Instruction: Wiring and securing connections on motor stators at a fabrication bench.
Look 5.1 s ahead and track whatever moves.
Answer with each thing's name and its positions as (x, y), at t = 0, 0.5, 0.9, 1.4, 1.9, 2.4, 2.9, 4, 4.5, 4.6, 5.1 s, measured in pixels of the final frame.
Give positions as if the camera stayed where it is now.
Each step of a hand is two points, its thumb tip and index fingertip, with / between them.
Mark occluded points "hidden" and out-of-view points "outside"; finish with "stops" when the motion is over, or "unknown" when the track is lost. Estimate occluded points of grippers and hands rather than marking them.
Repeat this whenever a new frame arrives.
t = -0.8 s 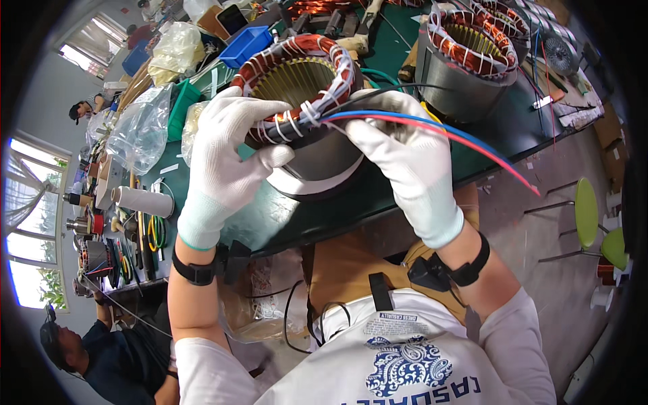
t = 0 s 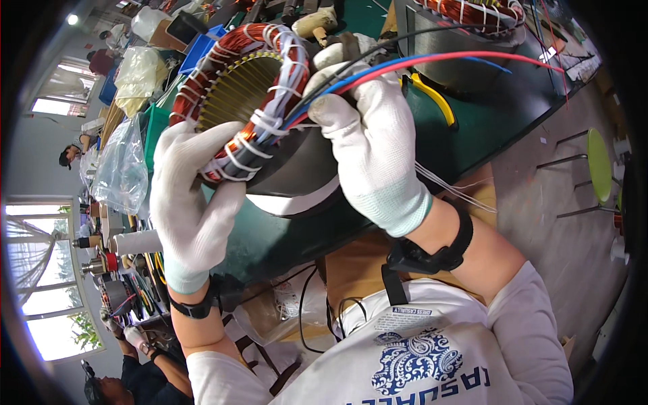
copper-wound motor stator: (261, 119) (262, 119) (258, 122) (243, 123) (219, 140) (128, 229) (128, 229) (219, 163) (223, 128) (221, 130) (232, 138)
red, blue and black lead wires: (400, 63) (372, 47) (364, 48) (409, 95) (340, 38) (107, 9) (94, 11) (383, 84) (366, 113) (361, 111) (386, 96)
white lacing cord: (437, 180) (437, 180) (437, 180) (437, 180) (406, 165) (388, 157) (474, 199) (474, 199) (474, 199) (474, 199) (349, 137)
left hand: (234, 190)/(227, 132) (236, 191)/(216, 136) (232, 189)/(210, 133) (265, 153)/(256, 99) (278, 151)/(270, 130) (87, 42)/(117, 28) unknown
right hand: (300, 104)/(305, 87) (291, 88)/(310, 100) (301, 79)/(299, 82) (317, 109)/(300, 94) (276, 127)/(253, 98) (378, 214)/(356, 206) (370, 248)/(351, 241) (300, 128)/(303, 113) (292, 132)/(303, 110) (287, 141)/(298, 119) (361, 169)/(355, 126)

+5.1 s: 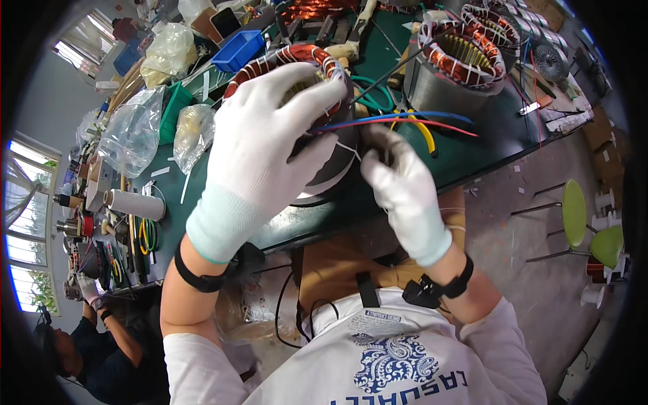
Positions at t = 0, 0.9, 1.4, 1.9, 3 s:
copper-wound motor stator: (299, 111) (286, 122) (286, 122) (303, 117) (309, 128)
red, blue and black lead wires: (395, 118) outside outside (422, 119) (422, 119)
white lacing cord: (351, 151) (359, 160) (385, 180) (365, 163) (389, 183)
left hand: (318, 133)/(333, 86) outside outside (288, 95)/(284, 94) (299, 143)/(313, 135)
right hand: (367, 166)/(366, 137) (375, 200)/(356, 188) (364, 228)/(340, 218) (334, 192)/(304, 192) (498, 239)/(496, 211)

